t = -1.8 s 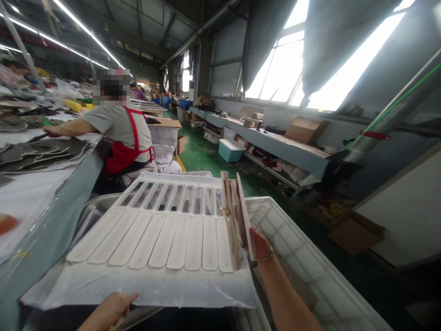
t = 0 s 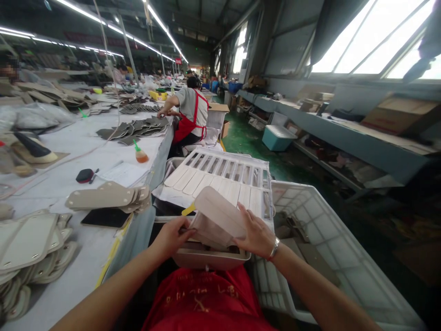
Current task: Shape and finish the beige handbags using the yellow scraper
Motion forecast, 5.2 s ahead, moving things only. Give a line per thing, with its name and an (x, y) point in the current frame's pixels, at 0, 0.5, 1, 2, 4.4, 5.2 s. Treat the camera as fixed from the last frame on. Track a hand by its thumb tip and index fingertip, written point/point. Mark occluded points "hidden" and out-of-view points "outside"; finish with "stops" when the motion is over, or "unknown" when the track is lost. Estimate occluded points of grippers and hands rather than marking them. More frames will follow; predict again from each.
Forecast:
beige oblong panel with lining pocket: (217, 218) (202, 238) (201, 245) (211, 243) (208, 245) (213, 244)
beige handbag body with handle: (210, 258) (202, 259) (204, 258) (190, 248) (198, 262) (209, 256)
left hand: (193, 229)/(189, 231) (176, 230)/(179, 228) (181, 234)/(183, 227) (220, 267)/(240, 245) (171, 242)/(172, 250) (177, 236)/(172, 244)
right hand: (237, 238)/(239, 203) (230, 251)/(214, 223) (223, 261)/(208, 229) (248, 259)/(239, 243) (248, 244)/(250, 256) (246, 243)/(248, 255)

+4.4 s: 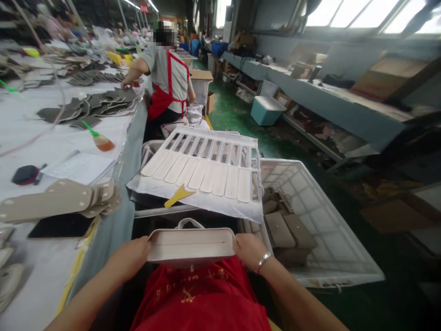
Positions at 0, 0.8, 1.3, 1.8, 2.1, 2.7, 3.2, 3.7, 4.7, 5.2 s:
beige oblong panel with lining pocket: (192, 245) (199, 243) (199, 242) (199, 243) (199, 243) (199, 239) (196, 245) (188, 246) stops
beige handbag body with handle: (192, 248) (197, 240) (198, 239) (197, 240) (198, 240) (198, 231) (195, 239) (190, 235) stops
left hand: (149, 248)/(152, 255) (155, 240)/(149, 251) (159, 240)/(148, 249) (157, 240)/(148, 251) (158, 239)/(149, 251) (159, 236)/(149, 246) (156, 239)/(151, 249) (222, 263)/(229, 247) stops

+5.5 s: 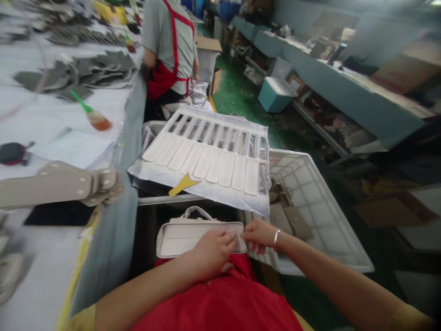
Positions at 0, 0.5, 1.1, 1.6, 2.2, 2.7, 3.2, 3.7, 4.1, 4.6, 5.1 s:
beige oblong panel with lining pocket: (195, 239) (206, 243) (210, 241) (215, 245) (214, 245) (210, 246) (206, 246) (200, 243) (196, 241) stops
beige handbag body with handle: (197, 227) (204, 232) (210, 230) (216, 237) (212, 234) (208, 236) (204, 237) (197, 231) (193, 231) (195, 226) (191, 230)
left hand: (235, 271)/(239, 246) (160, 241)/(153, 241) (196, 230)/(199, 216) (218, 230)/(223, 232) (215, 232)/(223, 228) (212, 234)/(219, 229) (208, 233)/(216, 232) (190, 231)/(201, 230) (169, 231)/(178, 231) (162, 230)/(168, 230) (169, 228)/(172, 229)
right hand: (237, 236)/(246, 243) (239, 237)/(249, 245) (239, 230)/(237, 217) (236, 227)/(239, 231) (236, 234)/(233, 233) (228, 227)/(231, 225) (220, 229)/(224, 225) (204, 229)/(210, 223) (185, 229)/(192, 223) (169, 227)/(176, 222) (187, 226)/(188, 227)

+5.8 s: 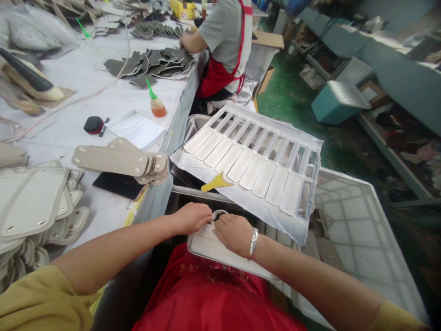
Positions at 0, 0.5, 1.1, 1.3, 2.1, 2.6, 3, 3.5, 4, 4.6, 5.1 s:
beige oblong panel with lining pocket: (224, 251) (231, 254) (232, 254) (229, 254) (235, 258) (229, 256) (231, 256) (234, 258) (232, 256) (237, 258) (236, 261)
beige handbag body with handle: (216, 238) (219, 239) (228, 238) (226, 238) (230, 243) (228, 241) (229, 242) (232, 243) (232, 243) (236, 245) (234, 246)
left hand: (212, 219)/(209, 223) (214, 220)/(216, 228) (223, 224)/(220, 228) (223, 224)/(219, 227) (224, 233)/(225, 234) (224, 230)/(223, 233) (223, 234)/(223, 236) (224, 236)/(225, 236) (225, 236)/(225, 236) (224, 236)/(235, 237) (225, 242)/(233, 240)
right hand: (215, 230)/(217, 229) (220, 227)/(220, 228) (229, 234)/(233, 238) (228, 237)/(231, 239) (234, 235)/(233, 237) (237, 242)/(237, 242) (237, 237)/(238, 238) (240, 241)/(243, 242) (240, 242)/(241, 242) (243, 236)/(239, 236) (239, 241)/(239, 238)

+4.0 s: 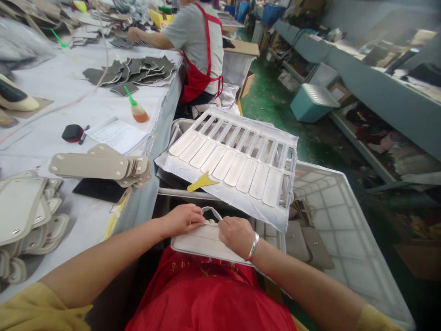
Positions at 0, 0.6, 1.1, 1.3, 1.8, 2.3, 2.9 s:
left hand: (204, 225)/(206, 226) (204, 226)/(215, 226) (205, 231)/(213, 229) (203, 230)/(213, 229) (191, 226)/(202, 226) (192, 227)/(201, 227) (193, 223)/(199, 223)
right hand: (219, 230)/(221, 231) (222, 224)/(219, 226) (217, 229)/(219, 227) (216, 229)/(219, 227) (214, 228)/(218, 226) (219, 233)/(212, 226) (218, 235)/(211, 228)

